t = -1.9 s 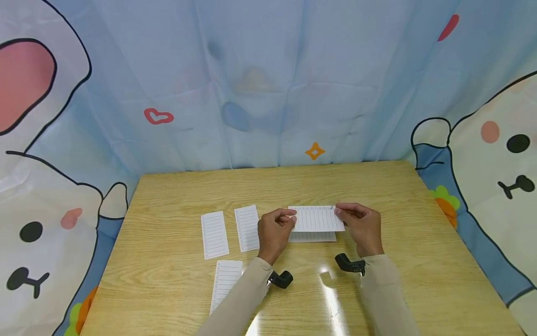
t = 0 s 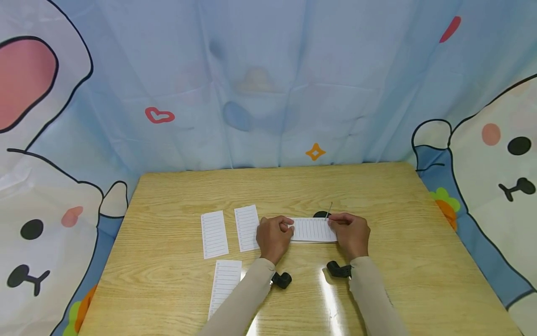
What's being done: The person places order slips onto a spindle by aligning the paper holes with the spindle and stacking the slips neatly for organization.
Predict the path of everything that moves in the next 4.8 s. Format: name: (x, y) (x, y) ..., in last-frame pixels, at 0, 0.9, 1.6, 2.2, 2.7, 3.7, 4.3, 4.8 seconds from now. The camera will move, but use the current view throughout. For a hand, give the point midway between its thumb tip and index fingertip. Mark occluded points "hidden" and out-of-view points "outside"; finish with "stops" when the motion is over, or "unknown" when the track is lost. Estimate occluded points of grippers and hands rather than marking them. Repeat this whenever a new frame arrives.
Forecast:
left hand: (307, 223) (308, 224) (307, 226) (309, 222) (309, 219) (295, 225) (284, 233) (275, 239)
right hand: (342, 217) (342, 220) (343, 223) (343, 217) (345, 209) (322, 213) (305, 222) (295, 229)

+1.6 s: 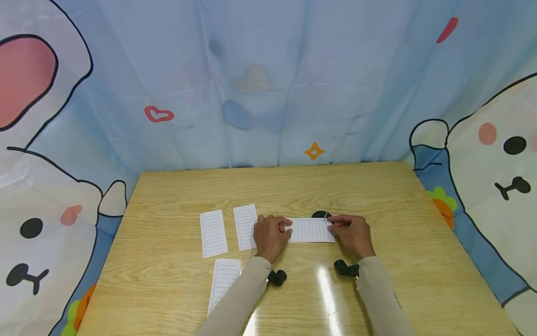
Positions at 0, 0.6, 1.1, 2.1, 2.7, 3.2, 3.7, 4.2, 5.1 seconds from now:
left hand: (306, 225) (308, 221) (308, 218) (294, 224) (283, 232) (275, 237) (264, 244) (255, 250) (242, 267)
right hand: (341, 222) (341, 216) (344, 208) (321, 212) (304, 221) (294, 228) (285, 233) (275, 238) (264, 246)

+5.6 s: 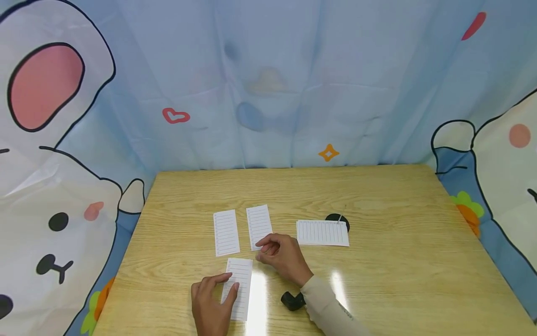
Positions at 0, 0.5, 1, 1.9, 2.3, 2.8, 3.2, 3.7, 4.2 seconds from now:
white lined order slip: (237, 289) (237, 289) (237, 289) (236, 289) (235, 289) (235, 289) (235, 285) (232, 279) (227, 269)
left hand: (251, 276) (250, 285) (248, 290) (248, 289) (248, 289) (248, 289) (246, 289) (244, 286) (235, 276)
right hand: (272, 249) (269, 250) (266, 252) (263, 260) (262, 260) (262, 260) (264, 258) stops

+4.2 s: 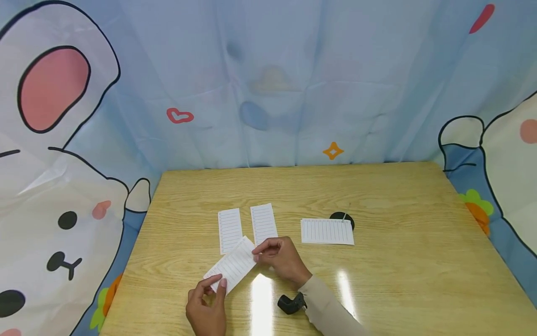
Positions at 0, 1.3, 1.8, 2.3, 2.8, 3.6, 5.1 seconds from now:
white lined order slip: (231, 267) (257, 246) (267, 235) (275, 228) (280, 227) (291, 224) (312, 217)
left hand: (239, 274) (260, 251) (269, 239) (277, 231) (281, 227) (290, 222) (309, 215)
right hand: (269, 252) (291, 234) (303, 227) (313, 221) (318, 218) (329, 214) (350, 207)

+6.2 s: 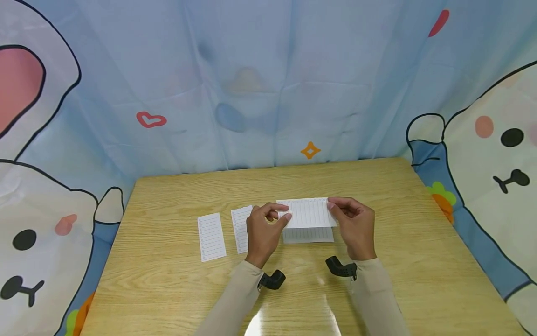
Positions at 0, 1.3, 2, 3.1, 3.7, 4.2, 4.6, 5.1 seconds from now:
white lined order slip: (306, 213) (311, 213) (309, 217) (308, 222) (306, 227) stops
left hand: (304, 210) (309, 210) (308, 214) (308, 218) (308, 222) stops
right hand: (342, 200) (345, 201) (344, 205) (341, 211) (339, 215) stops

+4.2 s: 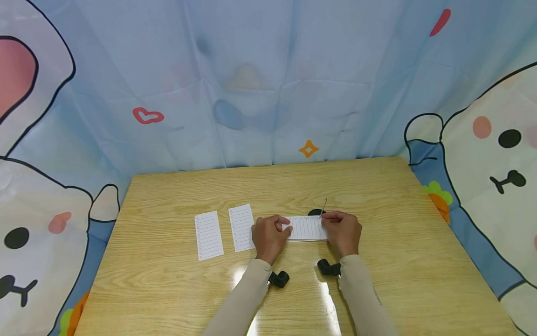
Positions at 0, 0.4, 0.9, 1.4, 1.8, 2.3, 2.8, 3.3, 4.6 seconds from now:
left hand: (305, 222) (305, 223) (305, 224) (304, 226) (302, 223) (292, 219) (278, 221) (265, 226) (259, 235)
right hand: (336, 216) (336, 217) (337, 218) (337, 220) (339, 218) (341, 206) (337, 198) (317, 194) (272, 200)

